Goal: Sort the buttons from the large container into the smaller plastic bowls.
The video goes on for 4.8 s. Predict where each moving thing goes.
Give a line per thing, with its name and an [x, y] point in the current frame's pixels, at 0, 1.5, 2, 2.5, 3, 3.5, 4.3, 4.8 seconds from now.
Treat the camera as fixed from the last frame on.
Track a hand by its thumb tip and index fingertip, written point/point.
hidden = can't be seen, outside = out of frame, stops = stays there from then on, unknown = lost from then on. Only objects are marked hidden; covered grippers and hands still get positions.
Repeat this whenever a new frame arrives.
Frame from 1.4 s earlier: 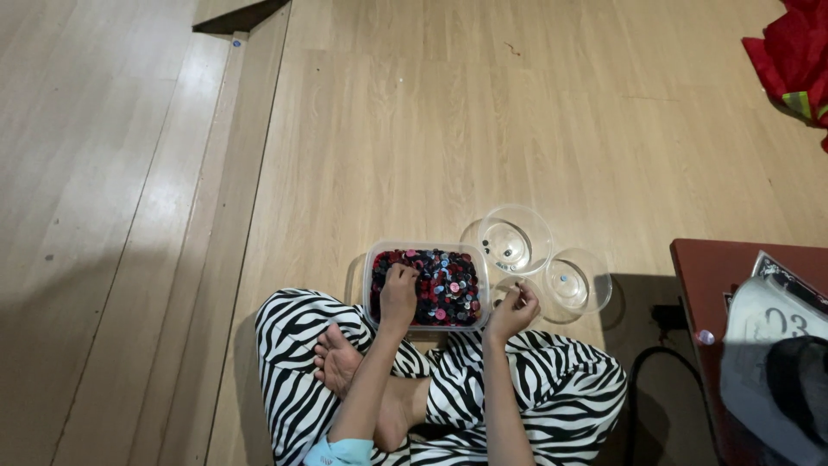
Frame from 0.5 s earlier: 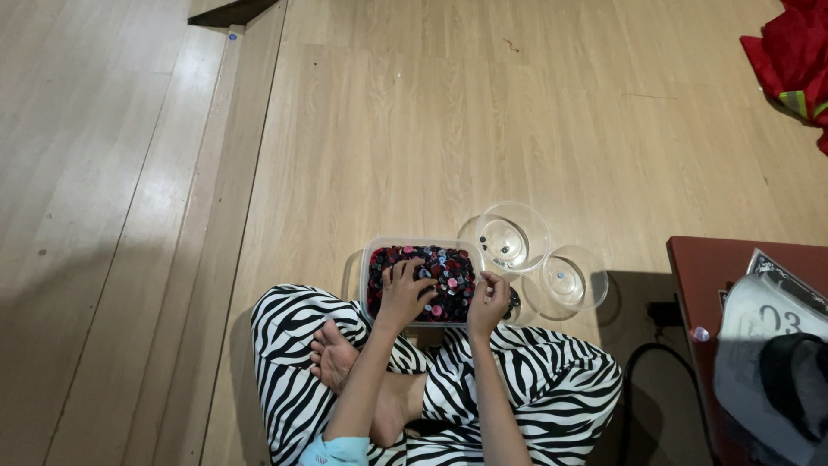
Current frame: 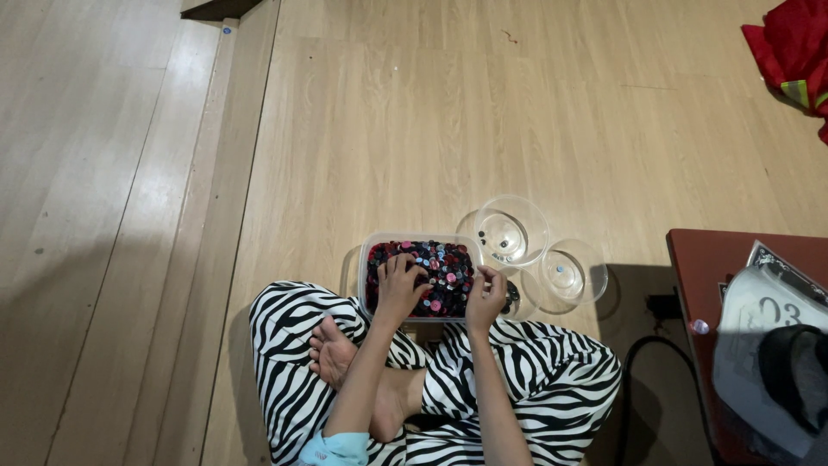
small dark button: [479, 271] [502, 277] [504, 278] hidden hidden hidden hidden hidden
small black button: hidden hidden hidden hidden hidden hidden [477, 265] [514, 281]
left hand: [430, 287]/[421, 277] [421, 271]/[425, 266] [428, 287]/[424, 271] [428, 286]/[429, 271] [425, 274]/[414, 286] [415, 271]/[410, 276] [408, 270]/[402, 260] [417, 262]/[424, 251]
right hand: [481, 275]/[478, 268] [497, 277]/[498, 275] [497, 282]/[498, 278] [487, 280]/[484, 275] [464, 279]/[465, 261] [457, 278]/[464, 255] [473, 265]/[476, 265] [506, 286]/[513, 276]

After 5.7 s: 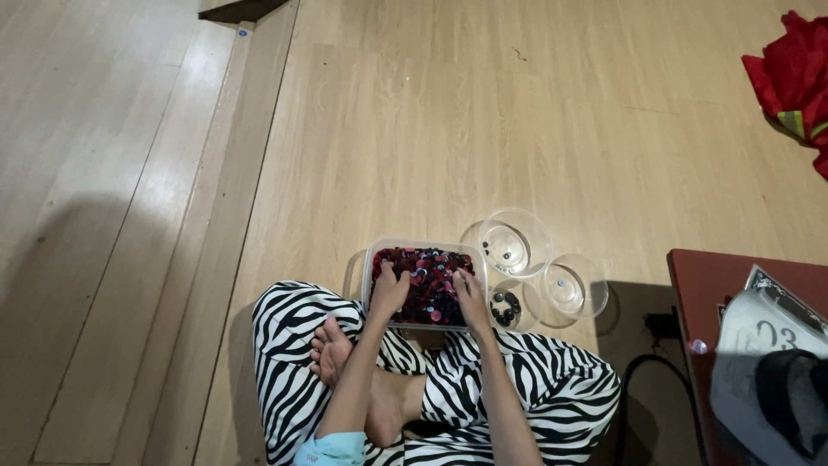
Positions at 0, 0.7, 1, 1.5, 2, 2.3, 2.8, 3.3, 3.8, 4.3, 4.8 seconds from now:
small black button: hidden hidden hidden hidden hidden [456, 275] [470, 274] [519, 289] [521, 289] hidden hidden
left hand: [406, 272]/[393, 264] [411, 262]/[414, 264] [405, 259]/[410, 257] [421, 271]/[426, 267] [417, 279]/[415, 275] [417, 279]/[415, 277] [423, 279]/[422, 278] [405, 276]/[411, 273] [422, 284]/[413, 280] [410, 265]/[406, 260] [420, 267]/[424, 265]
right hand: [456, 272]/[457, 268] [468, 269]/[452, 262] [479, 273]/[462, 268] [473, 275]/[467, 266] [456, 284]/[453, 278] [456, 279]/[456, 273] [469, 279]/[468, 272] [516, 291]/[523, 286] [516, 287]/[524, 287] [466, 287]/[465, 283] [436, 286]/[440, 278]

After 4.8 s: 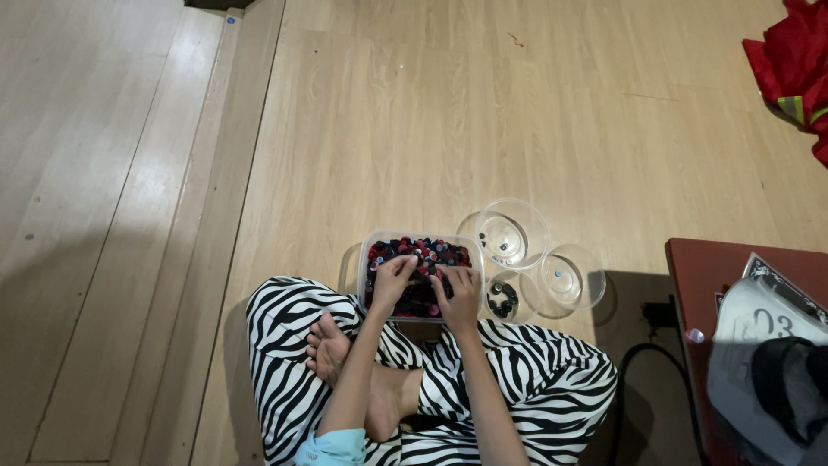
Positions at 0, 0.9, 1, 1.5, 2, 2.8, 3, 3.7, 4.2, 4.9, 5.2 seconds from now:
small black button: hidden hidden hidden hidden [446, 266] [482, 275] hidden hidden hidden hidden hidden
small black button: hidden hidden hidden hidden hidden hidden hidden [470, 267] [516, 278] hidden hidden
left hand: [416, 258]/[420, 256] [397, 269]/[399, 264] [396, 269]/[400, 264] [400, 272]/[402, 268] [403, 266]/[403, 264] [411, 260]/[405, 264] [428, 270]/[419, 272] [395, 257]/[402, 255] [396, 262]/[397, 257] [401, 266]/[401, 259] [404, 268]/[405, 261]
right hand: [432, 277]/[436, 269] [421, 285]/[422, 274] [423, 286]/[421, 275] [421, 287]/[420, 278] [445, 272]/[445, 267] [477, 275]/[478, 274] [440, 275]/[444, 269] [465, 269]/[473, 269] [508, 282]/[515, 278] [471, 271]/[471, 250] [467, 266]/[462, 253]

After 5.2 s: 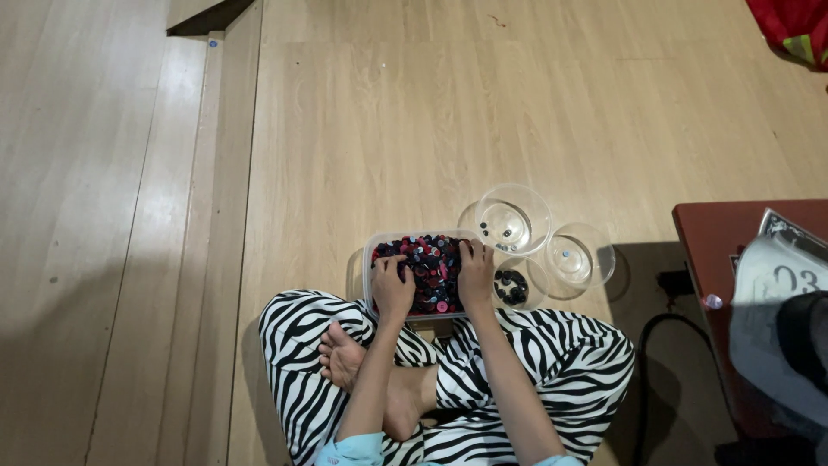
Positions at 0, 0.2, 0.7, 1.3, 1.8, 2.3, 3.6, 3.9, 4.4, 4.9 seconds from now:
small black button: hidden hidden [457, 259] [508, 267] hidden hidden hidden hidden hidden hidden
left hand: [404, 268]/[405, 260] [406, 269]/[408, 263] [406, 269]/[407, 264] [408, 272]/[411, 268] [405, 270]/[407, 266] [405, 271]/[402, 260] [398, 262]/[391, 256] [407, 270]/[392, 265] [418, 279]/[406, 256] [402, 261]/[406, 250]
right hand: [468, 258]/[461, 245] [466, 254]/[466, 253] [453, 258]/[460, 261] [504, 264]/[504, 270] [448, 265]/[443, 254] [439, 268]/[447, 266] [493, 263]/[497, 254] [420, 276]/[442, 258] [429, 274]/[430, 257] [459, 255]/[430, 252]

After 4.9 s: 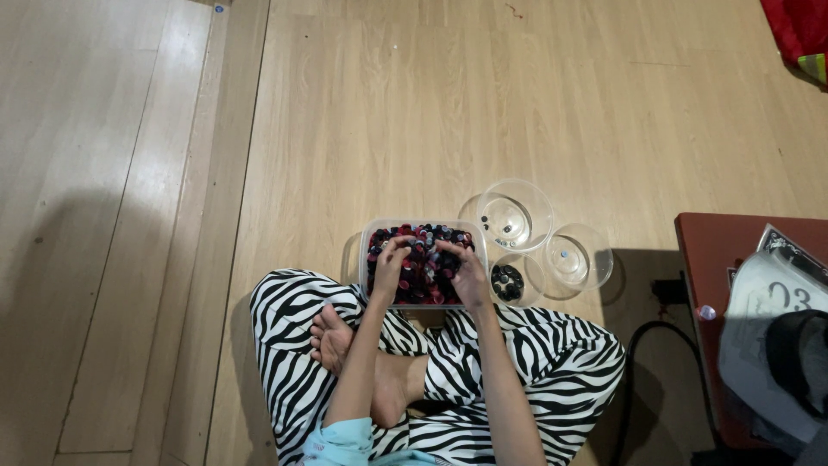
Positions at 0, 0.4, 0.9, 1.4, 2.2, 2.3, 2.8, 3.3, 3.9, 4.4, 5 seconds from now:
small black button: hidden hidden hidden hidden hidden [445, 253] [464, 245] [474, 245] [527, 259] hidden hidden
left hand: [410, 248]/[414, 237] [409, 250]/[413, 242] [422, 264]/[421, 251] [435, 257]/[431, 256] [438, 261]/[437, 259] [429, 260]/[432, 238] [353, 363]/[320, 361] [339, 323]/[316, 325] [404, 255]/[403, 248] [422, 276]/[415, 255] [420, 274]/[422, 257]
right hand: [469, 246]/[439, 241] [462, 251]/[449, 246] [441, 258]/[438, 252] [439, 250]/[439, 247] [441, 254]/[436, 252] [446, 254]/[443, 251] [466, 247]/[461, 244] [473, 248]/[470, 244] [517, 257]/[537, 253] [430, 260]/[434, 248] [429, 255]/[427, 251]

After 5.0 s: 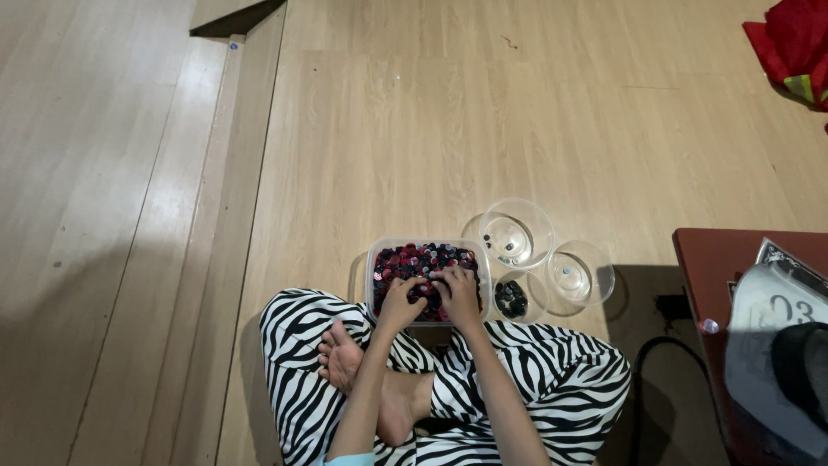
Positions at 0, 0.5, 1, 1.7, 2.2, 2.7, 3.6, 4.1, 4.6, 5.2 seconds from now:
small gray button: hidden [451, 270] [452, 266] [524, 241] [514, 243] [514, 243] [514, 243] [514, 243] hidden hidden
small black button: hidden hidden hidden hidden hidden hidden [422, 276] [516, 273] hidden hidden
left hand: [424, 301]/[426, 283] [422, 293]/[423, 287] [414, 283]/[422, 271] [410, 281]/[410, 260] [405, 273]/[413, 261] [406, 270]/[408, 257] [415, 284]/[412, 282] [432, 307]/[421, 298] [423, 278]/[425, 275] [430, 286]/[426, 273]
right hand: [433, 282]/[431, 278] [454, 269]/[448, 264] [455, 273]/[451, 258] [524, 241]/[527, 236] [421, 282]/[424, 274] [420, 283]/[421, 281] [424, 282]/[423, 269] [513, 273]/[518, 275] [448, 273]/[455, 263] [483, 269]/[482, 264]

